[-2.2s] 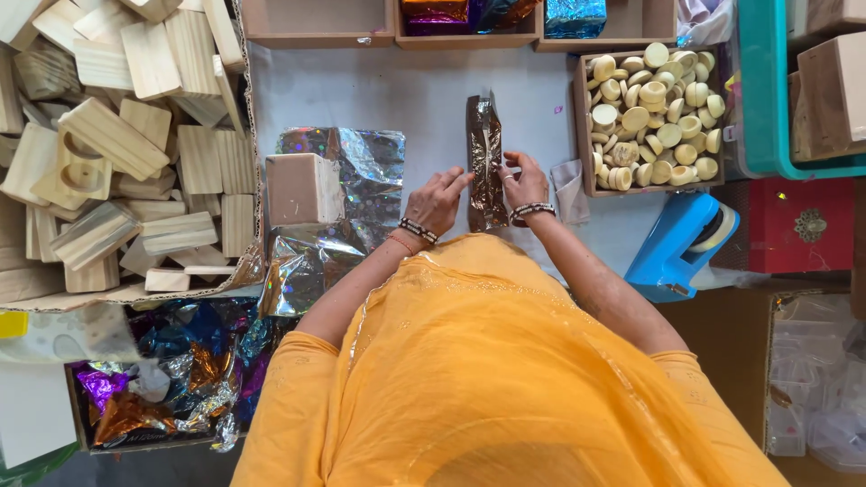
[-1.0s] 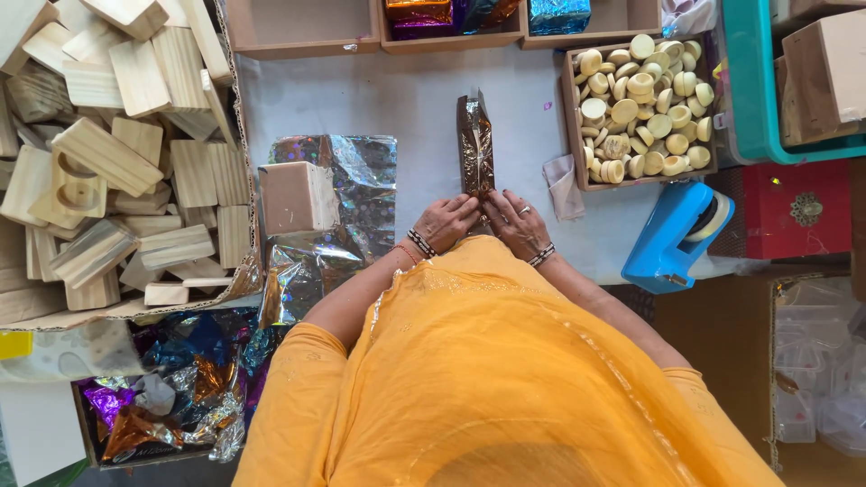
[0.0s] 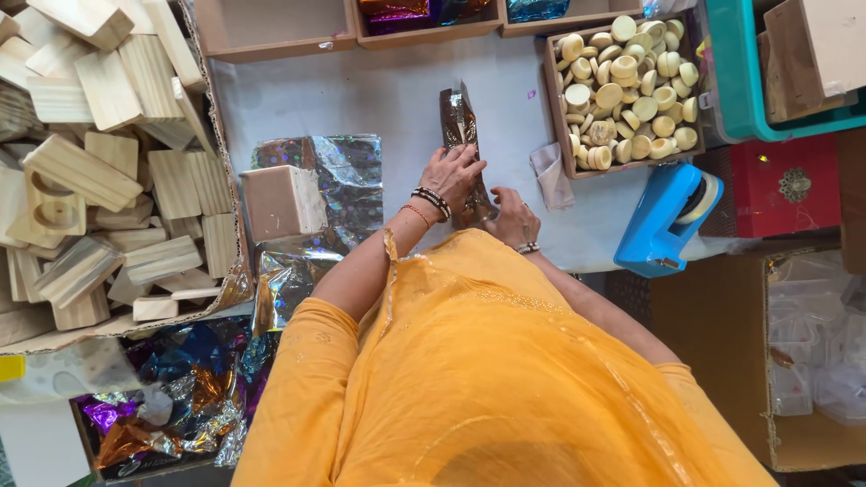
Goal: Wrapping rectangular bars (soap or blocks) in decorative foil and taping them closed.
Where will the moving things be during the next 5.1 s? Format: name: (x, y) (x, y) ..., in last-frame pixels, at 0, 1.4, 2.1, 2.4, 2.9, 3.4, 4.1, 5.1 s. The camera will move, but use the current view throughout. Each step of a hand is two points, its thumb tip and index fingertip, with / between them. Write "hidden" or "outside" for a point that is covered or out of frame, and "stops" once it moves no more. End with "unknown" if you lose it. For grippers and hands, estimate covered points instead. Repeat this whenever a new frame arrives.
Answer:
block wrapped in bronze foil: (463, 156) (462, 153) (459, 150) (458, 150) (457, 146) (456, 140) stops
left hand: (470, 181)/(483, 161) (450, 217)/(461, 203) (453, 214)/(458, 204) (452, 205)/(458, 201) (452, 202)/(457, 196) (448, 207)/(460, 193) (464, 180)/(457, 178) (453, 166)/(446, 157)
right hand: (476, 212)/(493, 191) (488, 213)/(479, 198) (480, 220)/(470, 203) (478, 217)/(468, 200) (479, 205)/(468, 195) (478, 196)/(469, 190) (476, 179)/(469, 174) (465, 169)/(473, 139)

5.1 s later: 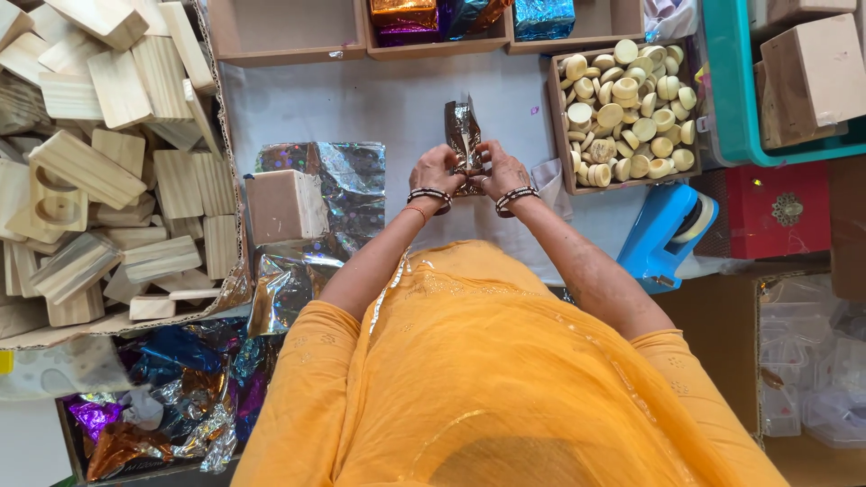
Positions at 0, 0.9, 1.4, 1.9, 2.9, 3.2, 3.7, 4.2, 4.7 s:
block wrapped in bronze foil: (464, 146) (464, 147) (463, 147) (463, 147) (462, 148) (465, 149) (468, 162) stops
left hand: (462, 176)/(455, 167) (459, 187)/(451, 178) (463, 183)/(458, 172) (464, 184)/(464, 180) (462, 182)/(453, 169) (460, 183)/(456, 170) (454, 192)/(453, 185) stops
right hand: (473, 179)/(482, 150) (470, 182)/(482, 151) (469, 184)/(484, 151) (471, 184)/(483, 151) (473, 175)/(484, 164) (473, 175)/(482, 166) (468, 188)/(482, 180) (470, 186)/(480, 184) (605, 222)/(604, 224)

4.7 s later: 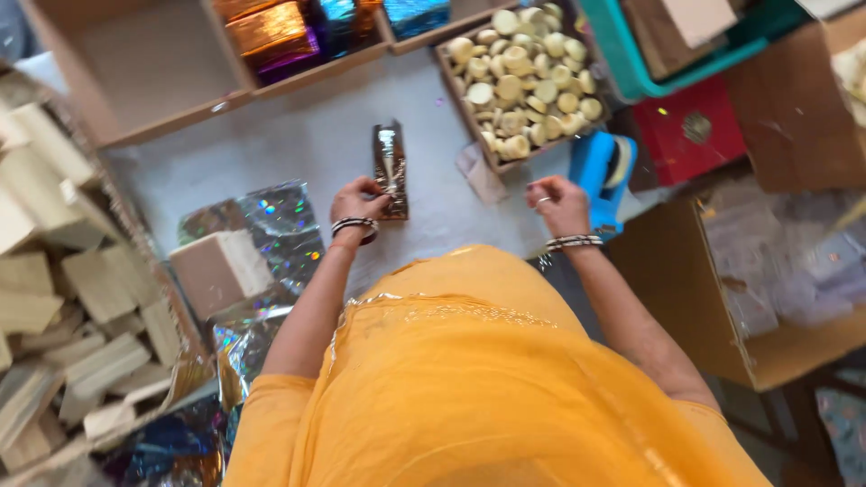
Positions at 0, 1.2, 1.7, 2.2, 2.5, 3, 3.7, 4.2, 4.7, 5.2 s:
right hand: (532, 188)/(533, 190) (627, 217)/(623, 222) (615, 239)/(607, 246) (597, 256)/(595, 256) (514, 218)/(512, 220) (395, 188)/(403, 188) (392, 192)/(412, 189) (398, 190)/(418, 183) (396, 190)/(414, 179) (402, 182)/(416, 175)

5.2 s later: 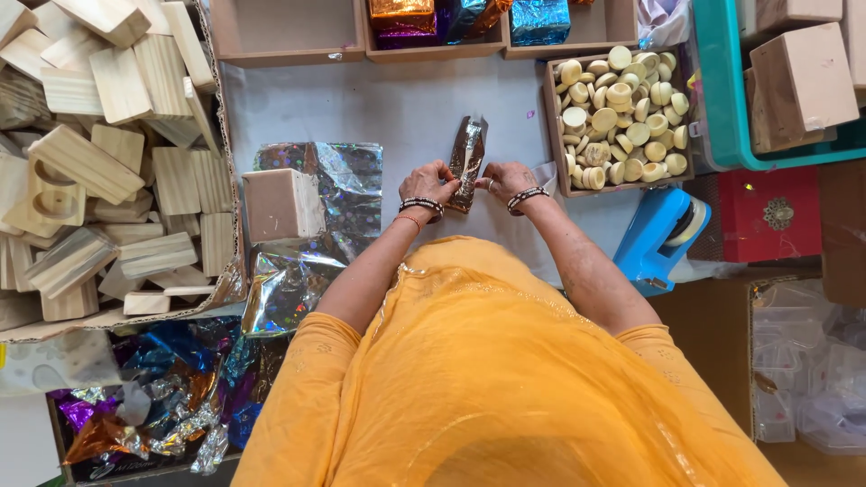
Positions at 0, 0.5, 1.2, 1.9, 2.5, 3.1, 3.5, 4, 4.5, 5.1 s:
left hand: (458, 184)/(449, 180) (451, 169)/(445, 177) (456, 202)/(450, 197) (470, 206)/(457, 197) (470, 208)/(455, 198) (472, 206)/(455, 196) (472, 202)/(454, 196) (469, 200)/(455, 197) (463, 199)/(454, 196) (461, 198)/(451, 194)
right hand: (475, 185)/(489, 182) (493, 178)/(496, 186) (473, 195)/(482, 191) (476, 181)/(481, 175) (476, 161)/(470, 147) (468, 196)/(471, 189) (469, 192)/(472, 185) (470, 192)/(474, 185) (472, 193)/(485, 181) (483, 177)/(487, 175)

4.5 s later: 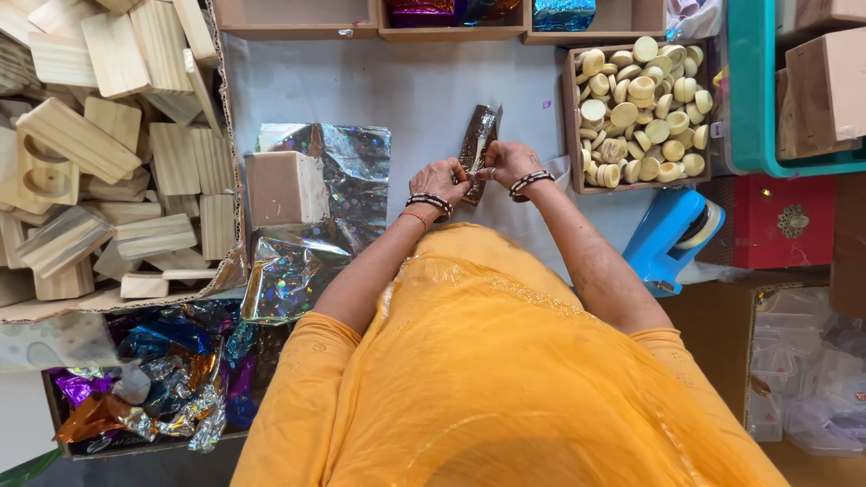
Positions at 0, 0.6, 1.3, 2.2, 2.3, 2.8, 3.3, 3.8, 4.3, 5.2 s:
block wrapped in bronze foil: (476, 154) (474, 152) (477, 146) (471, 155) (469, 157) (472, 155) (473, 155) (476, 150) (486, 152) (451, 143)
left hand: (469, 185)/(460, 181) (466, 184)/(457, 178) (468, 178)/(460, 145) (461, 153)/(463, 135) (463, 154)/(464, 136) (469, 165)/(467, 137) (474, 157)/(465, 140) (476, 158)/(458, 140) (475, 168)/(471, 143) (450, 147)/(442, 137)
right hand: (479, 178)/(492, 167) (490, 163)/(494, 161) (484, 164)/(487, 157) (482, 170)/(486, 149) (482, 170)/(484, 148) (481, 169)/(483, 146) (482, 165)/(493, 145) (487, 163)/(497, 150) (484, 164)/(496, 137) (470, 173)/(502, 131)

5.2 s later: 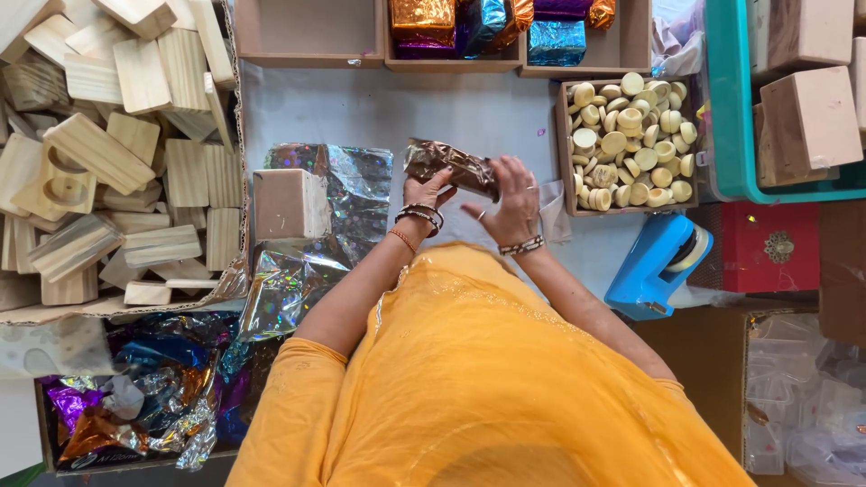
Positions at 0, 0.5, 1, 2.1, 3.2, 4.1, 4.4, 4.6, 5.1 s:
block wrapped in bronze foil: (451, 168) (465, 170) (483, 183) (477, 192) (477, 185) stops
left hand: (449, 171)/(441, 162) (476, 194)/(455, 157) (468, 194)/(466, 163) (473, 182)/(465, 181) (466, 207)/(451, 168) (470, 196)/(467, 193) stops
right hand: (468, 197)/(499, 158) (474, 191)/(483, 161) (481, 202)/(487, 166) (484, 185)/(484, 181) (479, 205)/(479, 194) (484, 197)/(493, 203) (479, 203)/(495, 201) stops

